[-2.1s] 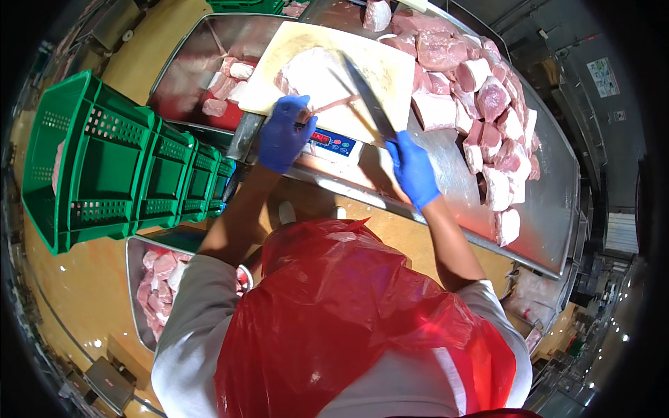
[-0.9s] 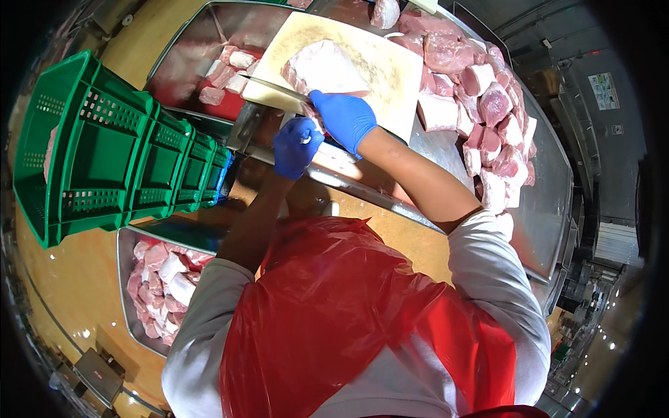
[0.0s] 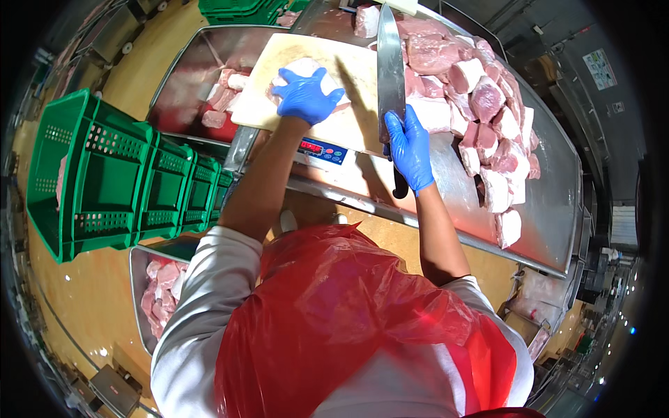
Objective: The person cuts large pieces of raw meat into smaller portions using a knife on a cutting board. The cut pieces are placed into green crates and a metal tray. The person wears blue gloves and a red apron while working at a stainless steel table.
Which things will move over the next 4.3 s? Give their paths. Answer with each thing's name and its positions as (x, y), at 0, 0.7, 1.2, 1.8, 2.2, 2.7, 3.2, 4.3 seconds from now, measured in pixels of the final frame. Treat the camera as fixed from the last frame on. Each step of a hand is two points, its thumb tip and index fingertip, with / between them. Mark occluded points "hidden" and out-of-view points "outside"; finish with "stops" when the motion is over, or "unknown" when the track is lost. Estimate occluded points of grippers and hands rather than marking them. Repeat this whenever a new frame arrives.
large black-handled knife: (392, 94) (317, 86) (385, 158) (334, 127) (431, 158) (403, 106) (334, 97) (345, 147)
fat-covered pork chunk: (306, 84) (331, 95) (331, 95) (331, 95) (331, 95) (333, 94) (336, 101) (336, 101)
left hand: (322, 96)/(325, 83) (306, 114)/(303, 117) (285, 126)/(280, 128) (296, 133)/(295, 130) (57, 155)/(53, 165) (316, 87)/(317, 74) (303, 121)/(304, 112) (284, 117)/(280, 115)
right hand: (390, 117)/(393, 113) (332, 113)/(338, 105) (416, 182)/(415, 172) (363, 148)/(360, 137) (427, 182)/(430, 179) (392, 127)/(391, 123) (336, 125)/(344, 122) (367, 171)/(368, 162)

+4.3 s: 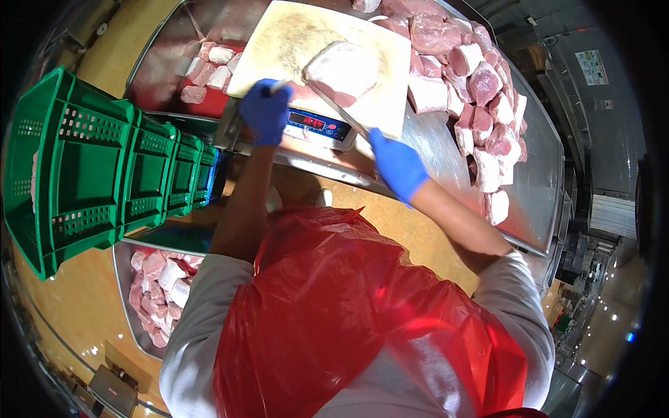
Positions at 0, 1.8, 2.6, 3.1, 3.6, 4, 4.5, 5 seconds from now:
large black-handled knife: (351, 122) (447, 105) (452, 141) (468, 189) (456, 263) (485, 196) (419, 118) (338, 95)
fat-covered pork chunk: (342, 73) (342, 73) (275, 50) hidden hidden hidden (199, 58) (199, 58)
fat-covered pork chunk: (428, 93) (428, 93) (428, 93) (455, 103) (425, 100) (456, 88) (351, 65) (351, 65)
left hand: (284, 89)/(279, 87) (110, 16)/outside (303, 63)/(304, 27) (436, 103)/(437, 77) (422, 113)/(419, 90) (445, 104)/(427, 58) (295, 109)/(295, 96) (318, 101)/(317, 96)
right hand: (375, 148)/(375, 139) (441, 124)/(440, 121) (443, 159)/(443, 160) (456, 204)/(455, 207) (450, 265)/(447, 267) (477, 203)/(474, 203) (418, 140)/(422, 133) (361, 125)/(365, 116)

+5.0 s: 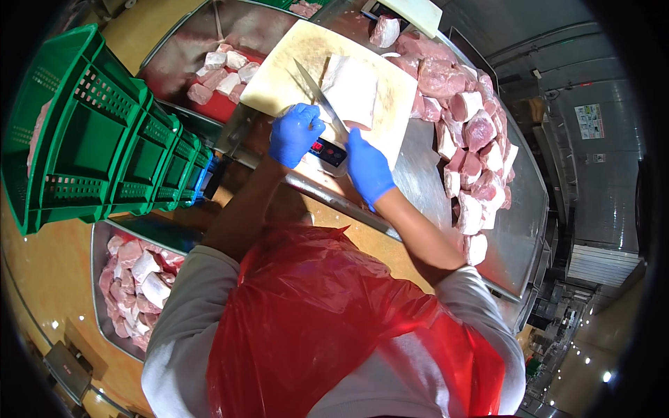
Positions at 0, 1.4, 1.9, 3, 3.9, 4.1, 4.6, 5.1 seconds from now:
large black-handled knife: (333, 118) (442, 172) (467, 168) (397, 161) (327, 140) (358, 155) (307, 97) (404, 189)
thin meat trimming: hidden hidden hidden hidden hidden (292, 91) (297, 96) (37, 122)
left hand: (315, 120)/(315, 116) (143, 33)/(118, 23) (336, 112)/(354, 73) (252, 131)/(249, 138) (184, 109)/(185, 95) (295, 99)/(288, 90) (292, 91)/(290, 92) unknown
right hand: (350, 148)/(354, 140) (427, 184)/(432, 174) (444, 178)/(452, 168) (414, 185)/(415, 176) (334, 171)/(341, 162) (365, 180)/(371, 173) (305, 118)/(315, 108) (395, 210)/(398, 209)

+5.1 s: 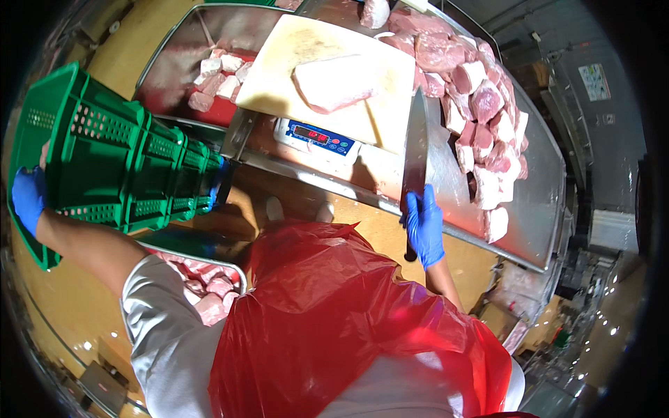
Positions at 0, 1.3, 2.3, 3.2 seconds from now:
large black-handled knife: (415, 172) (306, 82) (306, 104) (422, 105)
left hand: (27, 159)/(17, 160) (305, 109)/(297, 108) (307, 127)/(303, 125) (355, 103)/(338, 64)
right hand: (408, 195)/(411, 193) (317, 108)/(322, 97) (329, 126)/(327, 113) (415, 135)/(417, 129)

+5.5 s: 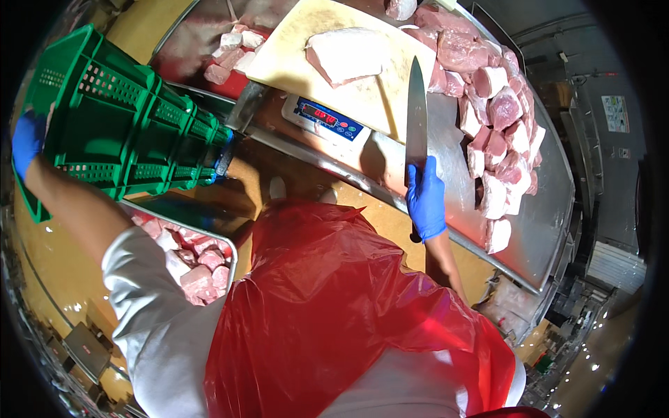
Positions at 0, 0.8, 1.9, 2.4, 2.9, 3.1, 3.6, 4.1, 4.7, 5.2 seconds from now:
large black-handled knife: (416, 146) (361, 92) (329, 65) (415, 134) (439, 131) (444, 111) (399, 101) (334, 61) (386, 115) (357, 107)
thin meat trimming: hidden hidden hidden hidden hidden hidden hidden hidden (331, 51) (321, 85)
left hand: (44, 84)/(38, 82) (314, 96)/(318, 88) (320, 72)/(314, 74) (231, 64)/(227, 62) unknown
right hand: (410, 168)/(420, 164) (367, 116)/(375, 109) (349, 94)/(350, 84) (439, 157)/(439, 144) (431, 141)/(429, 142) (446, 103)/(436, 99) (391, 119)/(398, 120) (343, 91)/(346, 83) (389, 144)/(398, 136) (381, 137)/(382, 127)

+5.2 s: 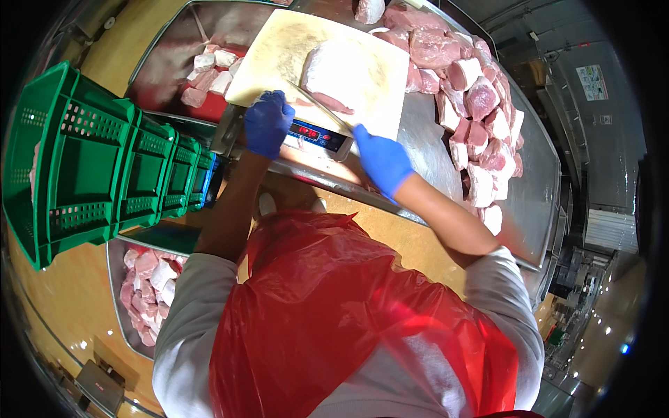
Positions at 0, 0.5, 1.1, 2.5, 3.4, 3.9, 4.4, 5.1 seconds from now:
large black-handled knife: (337, 120) (422, 131) (329, 30) (376, 245) (534, 314) (507, 312) (452, 307) (438, 342)
fat-covered pork chunk: (332, 76) (332, 76) (258, 29) hidden hidden hidden hidden hidden
honing steel: hidden hidden hidden (326, 219) (490, 245) (505, 278) (471, 270) (464, 321)
right hand: (364, 148)/(364, 137) (415, 147)/(411, 147) (336, 6)/(325, 9) (392, 265)/(393, 263) (518, 311)/(519, 309) (495, 323)/(492, 319) (436, 318)/(443, 313) (435, 331)/(443, 328)

